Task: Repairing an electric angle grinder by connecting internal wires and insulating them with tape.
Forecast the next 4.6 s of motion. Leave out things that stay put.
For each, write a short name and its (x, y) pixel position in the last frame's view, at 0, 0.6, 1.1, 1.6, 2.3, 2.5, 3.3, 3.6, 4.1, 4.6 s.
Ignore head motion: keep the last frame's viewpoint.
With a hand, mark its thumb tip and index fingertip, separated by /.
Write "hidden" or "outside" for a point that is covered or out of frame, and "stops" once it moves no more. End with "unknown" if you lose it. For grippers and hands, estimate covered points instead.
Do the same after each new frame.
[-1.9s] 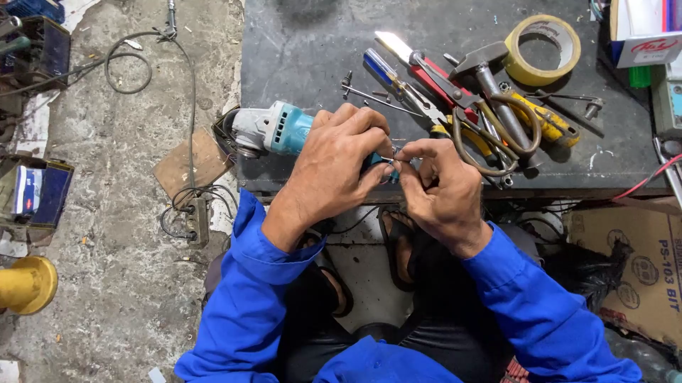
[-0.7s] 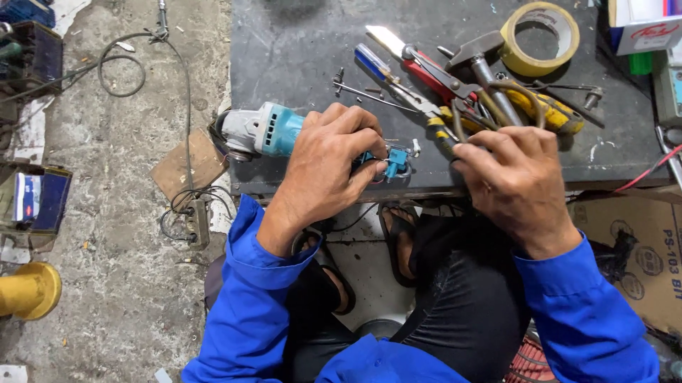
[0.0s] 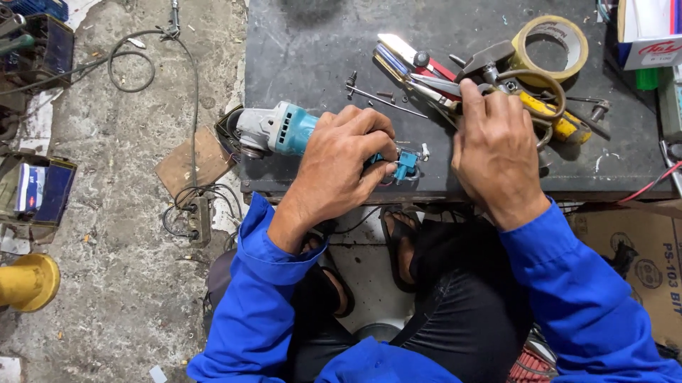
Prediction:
yellow and black pliers: (452, 109) (530, 61) (478, 124) (454, 133) (470, 111) (469, 113) (452, 129) stops
left hand: (397, 169)/(388, 162) (396, 168)/(389, 162) (391, 166)/(392, 165) (394, 169)/(392, 164) (389, 155)/(386, 157) (366, 153)/(383, 148) (387, 146)/(382, 153) (389, 147)/(382, 153) (393, 157)/(384, 154) (395, 155)/(385, 151)
right hand: (468, 120)/(468, 81) (490, 75)/(492, 58) (469, 101)/(467, 86) (455, 101)/(448, 90) (472, 124)/(488, 109) (472, 128)/(492, 117) (392, 164)/(396, 146) (391, 163)/(398, 155) (400, 162)/(398, 161) (401, 163)/(400, 158)

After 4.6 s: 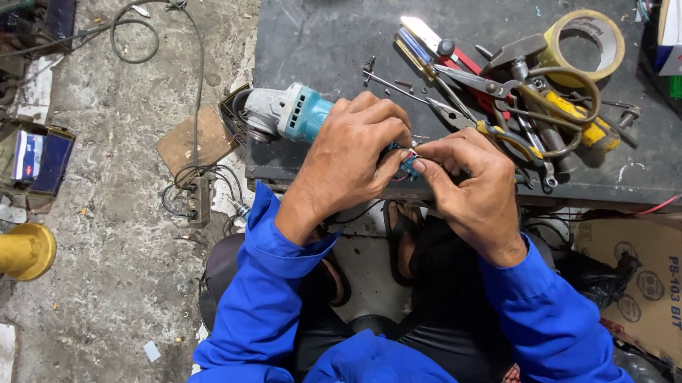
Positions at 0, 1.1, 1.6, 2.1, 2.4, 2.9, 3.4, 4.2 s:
left hand: (411, 151)/(401, 147) (408, 140)/(401, 137) (411, 140)/(410, 129) (386, 140)/(398, 137) (383, 147)/(400, 147) (382, 152)/(411, 157) (353, 133)/(399, 143) (368, 145)/(399, 138)
right hand: (416, 160)/(416, 154) (415, 163)/(418, 151) (427, 154)/(427, 155) (441, 156)/(427, 148) (446, 173)/(435, 167) (427, 175)/(434, 172) stops

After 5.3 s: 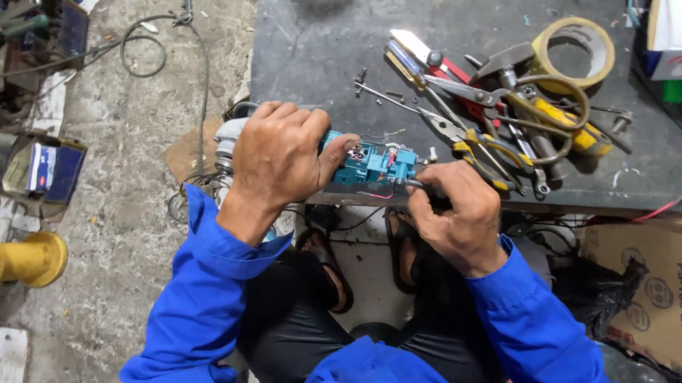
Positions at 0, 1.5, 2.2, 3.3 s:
teal angle grinder: (318, 153) (331, 123) (332, 122) (336, 118)
grey power cord: (424, 187) (385, 240) stops
left hand: (355, 140)/(318, 135) (389, 92)/(360, 107) (389, 92)/(353, 112) (417, 188)/(413, 152)
right hand: (419, 181)/(418, 181) (400, 210)/(413, 217) (402, 211)/(413, 214) (398, 212)/(431, 218)

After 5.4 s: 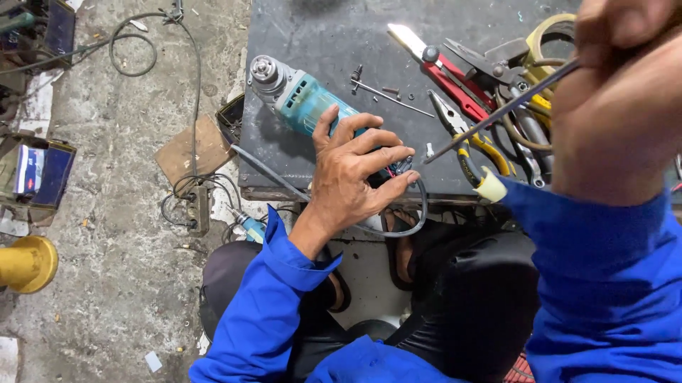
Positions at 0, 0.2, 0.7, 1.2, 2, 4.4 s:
long blue-handled screwdriver: (565, 70) (549, 66) (542, 67) (539, 66) (534, 73) (498, 91)
small piece of yellowish tape: (490, 187) (479, 187) (464, 189) (468, 185) (472, 188) (440, 169)
right hand: outside/(653, 32) (671, 2)/(624, 37) outside/(609, 29) (664, 2)/(603, 32) (584, 20)/(556, 6) (521, 81)/(553, 45)

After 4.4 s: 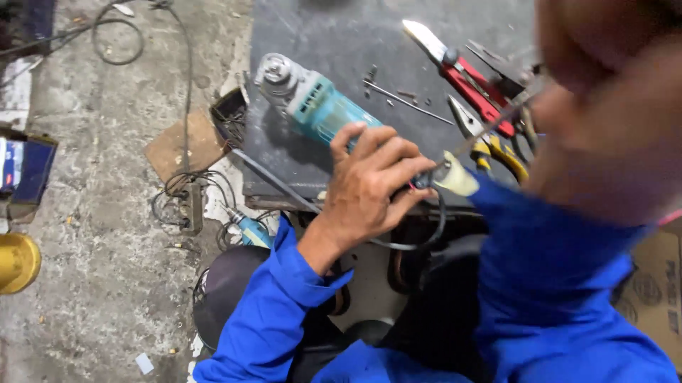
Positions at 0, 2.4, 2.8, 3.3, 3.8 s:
teal angle grinder: (345, 124) (347, 119) (345, 116) (355, 114) (356, 116)
long blue-handled screwdriver: (527, 98) (629, 42) (573, 128) (499, 137) (484, 126)
small piece of yellowish tape: (457, 178) (500, 203) (540, 258) hidden hidden
right hand: (554, 89)/(595, 52) outside (654, 146)/(656, 153) (517, 181)/(517, 176) (610, 160)/(622, 133)

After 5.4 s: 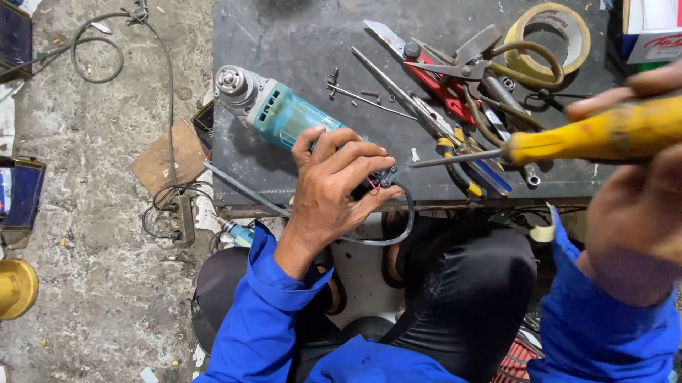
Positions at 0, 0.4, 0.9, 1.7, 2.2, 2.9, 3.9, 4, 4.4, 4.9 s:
teal angle grinder: (302, 126) (301, 128) (301, 127) (304, 127) (304, 128) (311, 128) (314, 140) stops
yellow-handled screwdriver: (581, 137) (547, 132) (519, 124) (484, 146) (479, 132) (642, 57) (564, 109) stops
small piece of yellowish tape: (543, 230) (526, 221) (528, 201) (518, 187) (514, 194) (538, 215) (506, 267) (496, 262) (409, 270) hidden
left hand: (403, 187)/(389, 163) (403, 189)/(391, 164) (403, 188)/(395, 162) (404, 188)/(397, 163) (407, 189)/(399, 163) (411, 192)/(401, 163) (501, 281)/(505, 274) (486, 272)/(488, 269) (398, 273)/(404, 264) (420, 304)/(381, 310)
right hand: (669, 158)/(666, 149) (639, 136)/(648, 43) (612, 140)/(610, 27) (627, 168)/(537, 105) (527, 123)/(525, 68) (678, 67)/outside outside outside (645, 193)/(658, 184) (465, 193)/(459, 179)

